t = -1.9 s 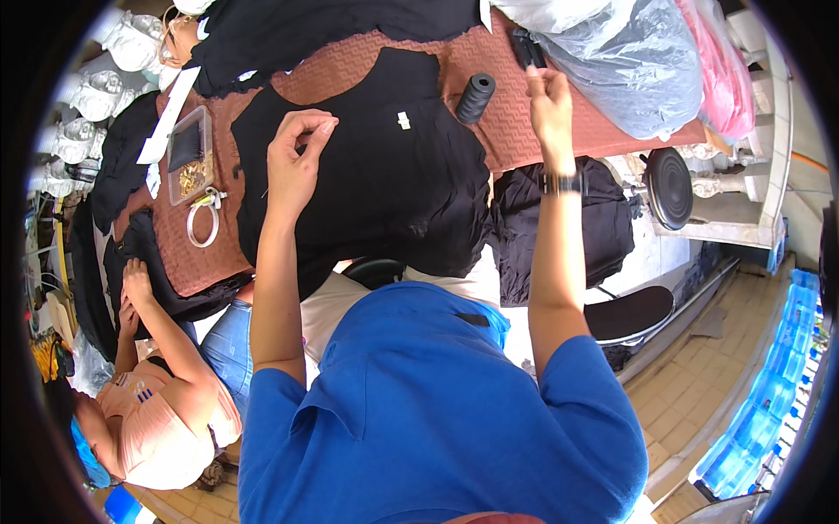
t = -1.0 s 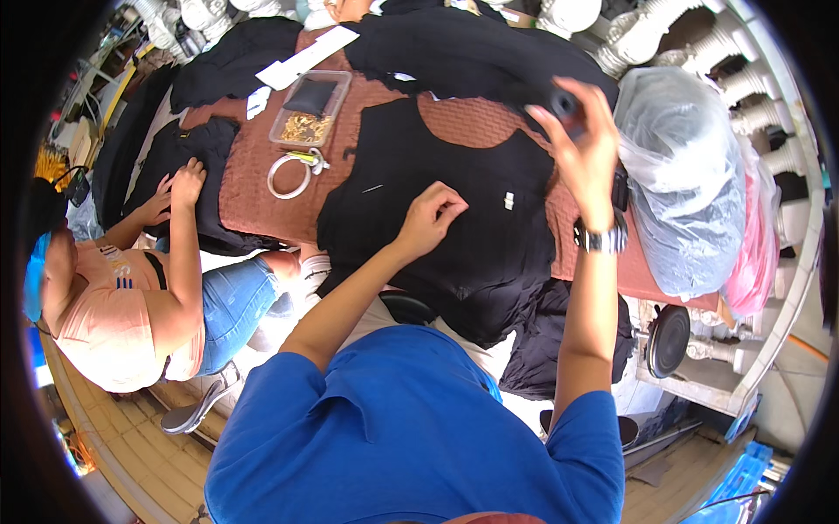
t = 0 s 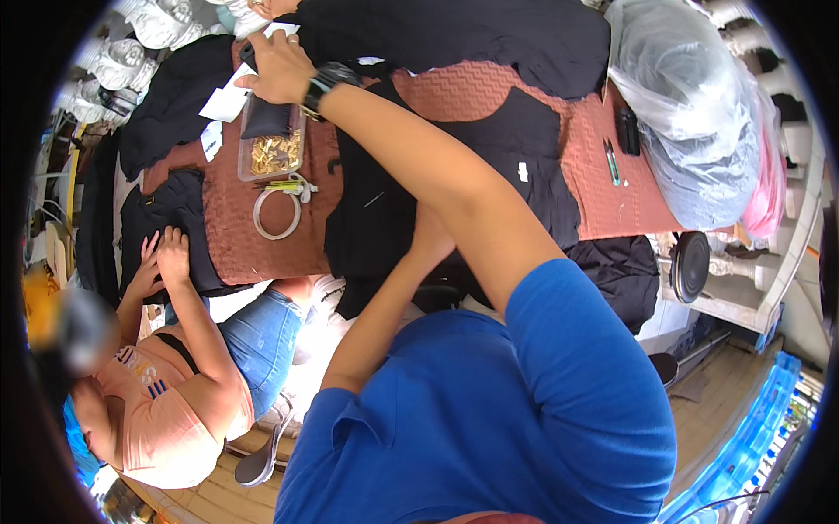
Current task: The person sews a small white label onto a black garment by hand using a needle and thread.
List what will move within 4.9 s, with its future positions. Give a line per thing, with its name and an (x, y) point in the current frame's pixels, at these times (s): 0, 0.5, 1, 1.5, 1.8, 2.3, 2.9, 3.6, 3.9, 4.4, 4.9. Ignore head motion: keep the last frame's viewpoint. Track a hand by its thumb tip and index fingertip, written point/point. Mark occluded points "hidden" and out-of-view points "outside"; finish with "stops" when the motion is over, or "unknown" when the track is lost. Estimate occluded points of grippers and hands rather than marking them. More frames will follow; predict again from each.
length of black thread: hidden (475, 146) (439, 202) (138, 236) (498, 190) (521, 192) (536, 192) (497, 187) (496, 190) (539, 217) (516, 228)
left hand: (469, 205)/(464, 189) (448, 112)/(458, 106) (80, 223)/(63, 225) (55, 311)/(54, 327) (408, 162)/(409, 152) (486, 183)/(484, 152) (430, 149)/(446, 155) (353, 92)/(370, 89) (349, 95)/(361, 91) (493, 183)/(501, 166) (509, 243)/(526, 209)
right hand: (243, 85)/(254, 45) (492, 146)/(426, 169) (584, 184)/(568, 194) (605, 175)/(601, 176) (571, 192)/(574, 197) (547, 209)/(557, 201) (617, 210)/(613, 217) (601, 259)/(599, 264) (597, 263)/(596, 269) (569, 246)/(570, 241) (522, 234)/(512, 221)

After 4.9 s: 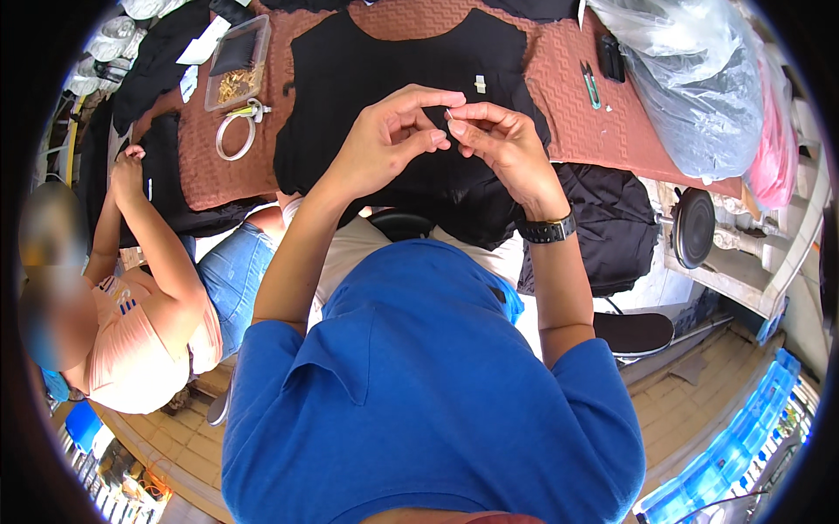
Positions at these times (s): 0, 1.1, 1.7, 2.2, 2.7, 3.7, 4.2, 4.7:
length of black thread: (450, 121) (451, 115) (450, 109) (452, 112) (451, 126) (458, 130) (452, 126) (485, 125)
sewing needle: (448, 115) (458, 115) (457, 108) (457, 111) (456, 120) (457, 128) (446, 118) (388, 134)
left hand: (441, 136)/(459, 100) (440, 120)/(436, 113) (435, 114)/(433, 112) (436, 117)/(436, 113) (443, 129)/(441, 126) (451, 132)/(450, 118) (449, 129)/(448, 126) (380, 138)/(375, 137)
right hand: (456, 125)/(448, 115) (465, 124)/(461, 116) (463, 124)/(458, 106) (464, 121)/(459, 110) (459, 132)/(458, 128) (456, 134)/(457, 131) (455, 133)/(457, 126) (613, 121)/(603, 119)

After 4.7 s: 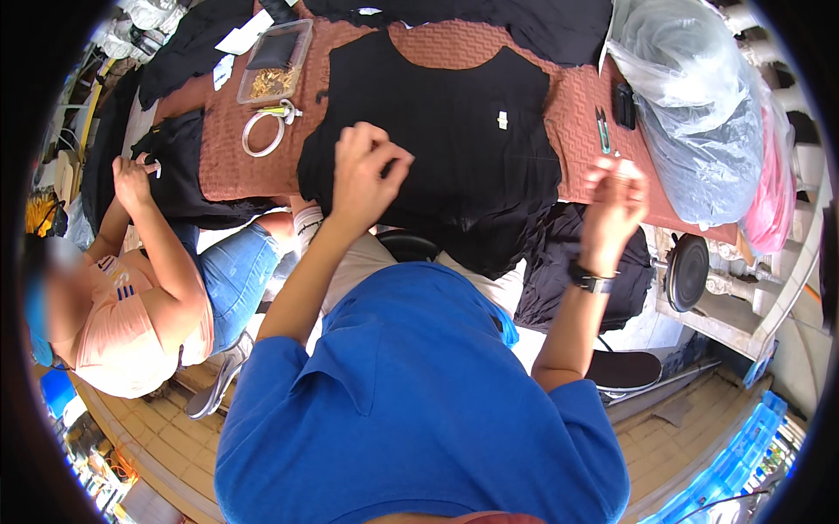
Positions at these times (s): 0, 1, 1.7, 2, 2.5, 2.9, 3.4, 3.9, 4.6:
length of black thread: (505, 160) (374, 140) (509, 155) (525, 166) (499, 156) (469, 167) (485, 152) (465, 130) (487, 130)
sewing needle: (413, 157) (348, 100) (430, 166) (446, 202) hidden hidden hidden hidden hidden
left hand: (404, 160)/(400, 158) (346, 105)/(339, 100) (423, 167)/(420, 163) (439, 197)/(438, 198) (352, 124)/(368, 130) (291, 106)/(310, 113) (329, 104)/(348, 108) (452, 128)/(454, 133) (480, 128)/(485, 126)
right hand: (621, 165)/(612, 163) (416, 177)/(402, 187) (590, 135)/(594, 142) (630, 130)/(633, 136) (650, 167)/(650, 173) (657, 216)/(653, 210) (627, 192)/(627, 188) (477, 125)/(473, 106) (497, 132)/(495, 118)

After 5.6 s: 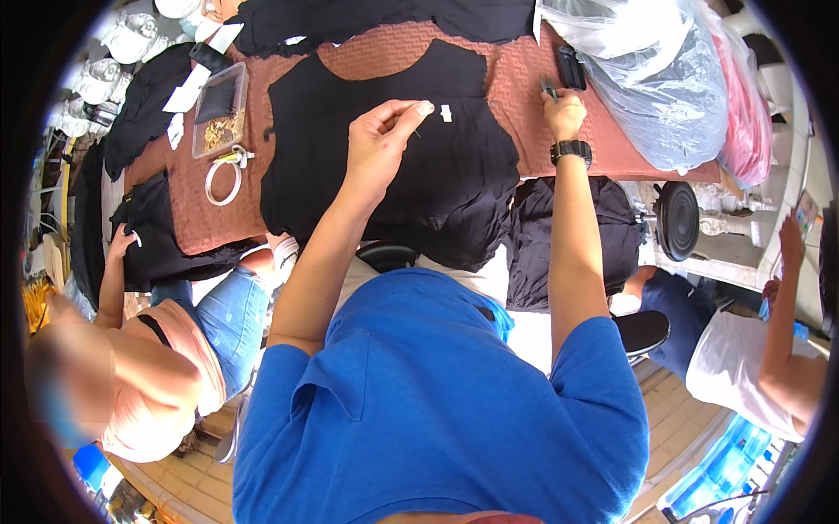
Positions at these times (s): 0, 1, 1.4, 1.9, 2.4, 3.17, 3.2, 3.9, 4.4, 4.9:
green thread snips: (549, 89) (452, 133) (458, 135) (463, 139) (464, 140) (556, 126) stops
length of black thread: (430, 109) (445, 108) (448, 114) (450, 114) (449, 118) (351, 147) (353, 144) (364, 169) (369, 156) (375, 146)
left hand: (427, 108)/(431, 108) (434, 105)/(440, 113) (443, 115)/(446, 122) (448, 117)/(450, 124) (445, 116)/(448, 123) (231, 103)/(252, 94) (181, 127)/(199, 117) (80, 291)/(84, 294) (315, 148)/(323, 145) (366, 147)/(371, 142)
right hand: (542, 94)/(557, 93) (458, 116)/(446, 144) (463, 115)/(451, 141) (463, 115)/(456, 145) (476, 113)/(456, 144) (420, 186)/(409, 196) (451, 170)/(437, 181) (558, 147)/(556, 145) (417, 168)/(412, 161) (378, 163)/(378, 141)

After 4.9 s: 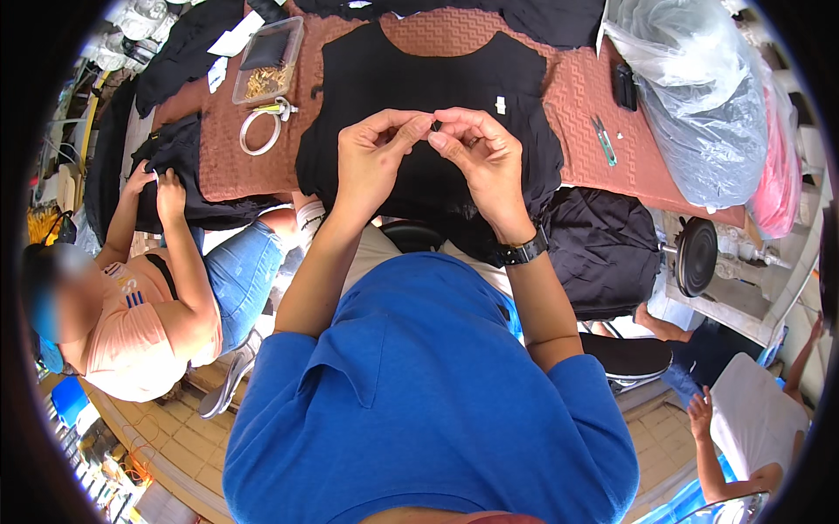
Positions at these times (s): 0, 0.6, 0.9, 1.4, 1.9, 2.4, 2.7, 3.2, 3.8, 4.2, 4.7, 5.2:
length of black thread: (434, 121) (443, 127) (440, 133) (445, 141) (452, 130) (456, 147) (488, 129) (504, 151) (539, 171) (488, 148) hidden hidden
sewing needle: (435, 121) (447, 122) (444, 133) (444, 146) (452, 127) (447, 149) (357, 136) hidden hidden hidden hidden hidden
left hand: (425, 119)/(429, 116) (431, 129)/(428, 127) (431, 128)/(429, 127) (440, 133)/(436, 132) (447, 132)/(447, 124) (438, 152)/(434, 147) (352, 141)/(347, 139) (310, 147)/(306, 148) (411, 255)/(415, 237) (394, 225)/(400, 192) (312, 161)/(285, 119) unknown
right hand: (434, 138)/(439, 116) (450, 129)/(450, 124) (449, 139)/(450, 137) (450, 148)/(452, 146) (449, 138)/(451, 133) (474, 133)/(472, 132) (651, 132)/(644, 129) (718, 176)/(713, 175) (662, 102)/(661, 100) (568, 91)/(576, 88) (578, 91)/(580, 84) unknown

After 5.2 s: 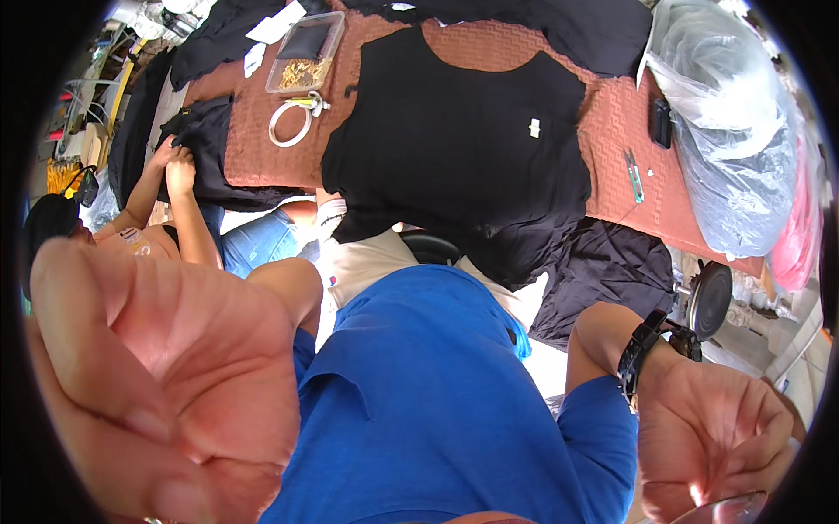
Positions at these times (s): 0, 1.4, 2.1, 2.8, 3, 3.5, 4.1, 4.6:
length of black thread: hidden hidden hidden hidden hidden hidden (562, 186) (565, 230)
thin-framed eyeglasses: (721, 508) (514, 192) (646, 128) (645, 114) stops

